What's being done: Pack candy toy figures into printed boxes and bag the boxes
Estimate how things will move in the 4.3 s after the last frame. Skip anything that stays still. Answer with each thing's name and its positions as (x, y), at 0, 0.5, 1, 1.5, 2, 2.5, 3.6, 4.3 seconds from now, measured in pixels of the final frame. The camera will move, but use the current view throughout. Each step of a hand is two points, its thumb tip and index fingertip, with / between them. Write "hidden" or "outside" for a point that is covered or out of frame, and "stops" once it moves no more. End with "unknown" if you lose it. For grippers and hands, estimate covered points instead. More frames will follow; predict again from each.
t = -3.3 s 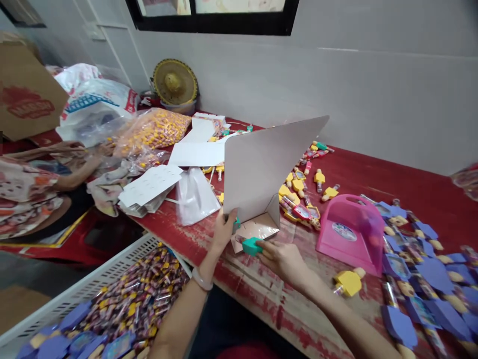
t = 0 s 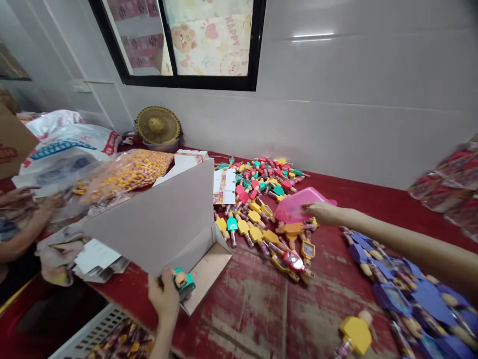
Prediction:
printed cardboard box with lid: (179, 239) (172, 244) (168, 250) (184, 240) (214, 240) (233, 241) stops
pink plastic dustpan: (300, 206) (293, 168) (278, 183) (310, 223) (376, 261) stops
green candy toy: (184, 285) (183, 285) (184, 282) (187, 288) (210, 290) (221, 287) hidden hidden
green candy toy: hidden (329, 232) (329, 232) (329, 232) (329, 232) (308, 251) (233, 289) hidden
left hand: (167, 270)/(166, 275) (167, 269)/(165, 277) (166, 272)/(165, 280) (171, 268)/(171, 273) (196, 264)/(194, 276) (220, 268)/(208, 261) (215, 261)/(209, 265) (213, 262)/(208, 265)
right hand: (310, 213)/(302, 213) (305, 174)/(301, 169) (294, 188)/(288, 187) (335, 219)/(329, 221) (347, 268)/(348, 277) (315, 263)/(310, 256) (232, 298)/(234, 272) (214, 315)/(208, 313)

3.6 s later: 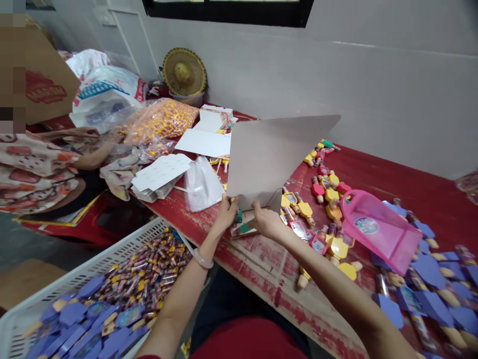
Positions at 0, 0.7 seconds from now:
right hand: (249, 224)/(252, 209) (235, 230)/(230, 230)

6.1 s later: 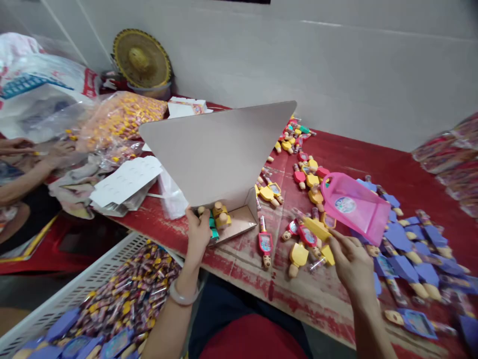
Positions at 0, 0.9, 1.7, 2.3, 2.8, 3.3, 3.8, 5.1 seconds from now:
yellow candy toy: (317, 229) (221, 222) (219, 219) (220, 222) (225, 227) stops
red candy toy: (307, 236) (307, 236) (307, 236) (307, 236) (307, 236) (307, 236) (311, 232) (237, 206)
right hand: (326, 236)/(325, 228) (229, 224)/(227, 216) (227, 227)/(222, 203) (225, 229)/(224, 206) (232, 231)/(228, 222) (358, 265)/(353, 260) (320, 242)/(321, 241) (236, 205)/(237, 210)

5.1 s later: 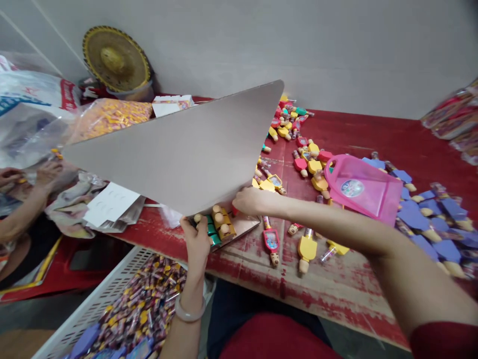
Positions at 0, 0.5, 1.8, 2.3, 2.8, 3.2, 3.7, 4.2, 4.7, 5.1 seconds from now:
red candy toy: (270, 240) (272, 242) (245, 207) hidden hidden hidden hidden hidden hidden hidden
purple candy toy: (384, 264) (384, 264) (385, 261) (263, 235) (241, 221) (240, 221) hidden hidden hidden hidden
red candy toy: hidden (303, 217) (303, 217) (303, 217) (303, 217) (303, 217) (303, 217) (301, 219) (285, 199) (247, 209)
left hand: (204, 217)/(195, 218) (204, 220)/(183, 214) (247, 213)/(244, 212) unknown
right hand: (235, 208)/(237, 212) (280, 253)/(280, 234) (379, 266)/(405, 265) (272, 247)/(267, 240) (242, 230)/(242, 220) (240, 227)/(242, 221) (240, 222)/(239, 209) (301, 221)/(294, 218) (290, 191)/(300, 189) (254, 200)/(256, 191)

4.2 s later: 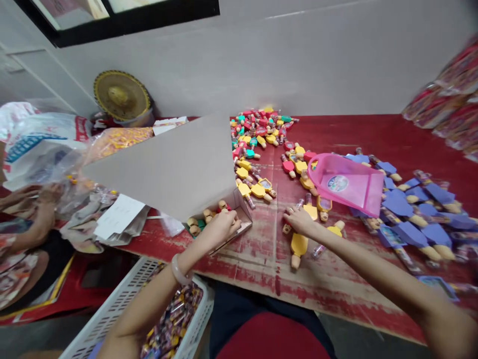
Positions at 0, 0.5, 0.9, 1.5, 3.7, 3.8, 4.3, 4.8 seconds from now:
printed cardboard box with lid: (198, 189) (204, 194) (201, 189) (198, 185) hidden (189, 196) (202, 189) (202, 188)
red candy toy: (291, 216) (262, 196) (233, 209) (233, 202) (235, 203) (235, 203) hidden hidden
red candy toy: hidden hidden hidden hidden (270, 175) (272, 181) (249, 214) (241, 218)
left hand: (239, 219)/(237, 225) (241, 220)/(239, 222) (229, 217)/(229, 203) (230, 220)/(226, 205) unknown
right hand: (291, 219)/(285, 217) (265, 189)/(275, 186) (239, 200)/(241, 193) (234, 203)/(235, 199) (279, 181)/(277, 178) (281, 187)/(281, 186) (261, 213)/(253, 208) (257, 224)/(246, 230)

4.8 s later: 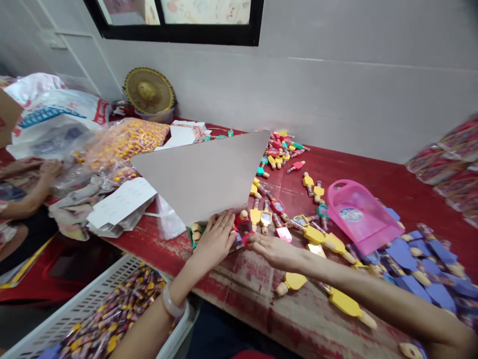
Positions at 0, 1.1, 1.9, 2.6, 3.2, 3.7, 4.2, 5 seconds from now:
printed cardboard box with lid: (213, 197) (213, 195) (223, 199) (224, 202) (218, 208) (230, 235) (230, 227) (229, 222)
red candy toy: (246, 237) hidden (247, 222) (247, 222) (247, 222) hidden hidden hidden
red candy toy: (284, 234) (287, 235) (248, 237) (248, 236) (248, 233) hidden hidden hidden
left hand: (235, 233)/(235, 216) (240, 227)/(246, 216) (205, 219)/(198, 214) (209, 215)/(192, 200) (154, 204)/(178, 193) (203, 268)/(201, 269) (204, 248)/(205, 243) (204, 244)/(204, 245)
right hand: (262, 247)/(249, 251) (295, 245)/(289, 233) (252, 235)/(253, 234) (251, 237)/(251, 236) (250, 233)/(253, 225) (260, 255)/(257, 247) (257, 246)/(255, 241) (254, 239)/(252, 240)

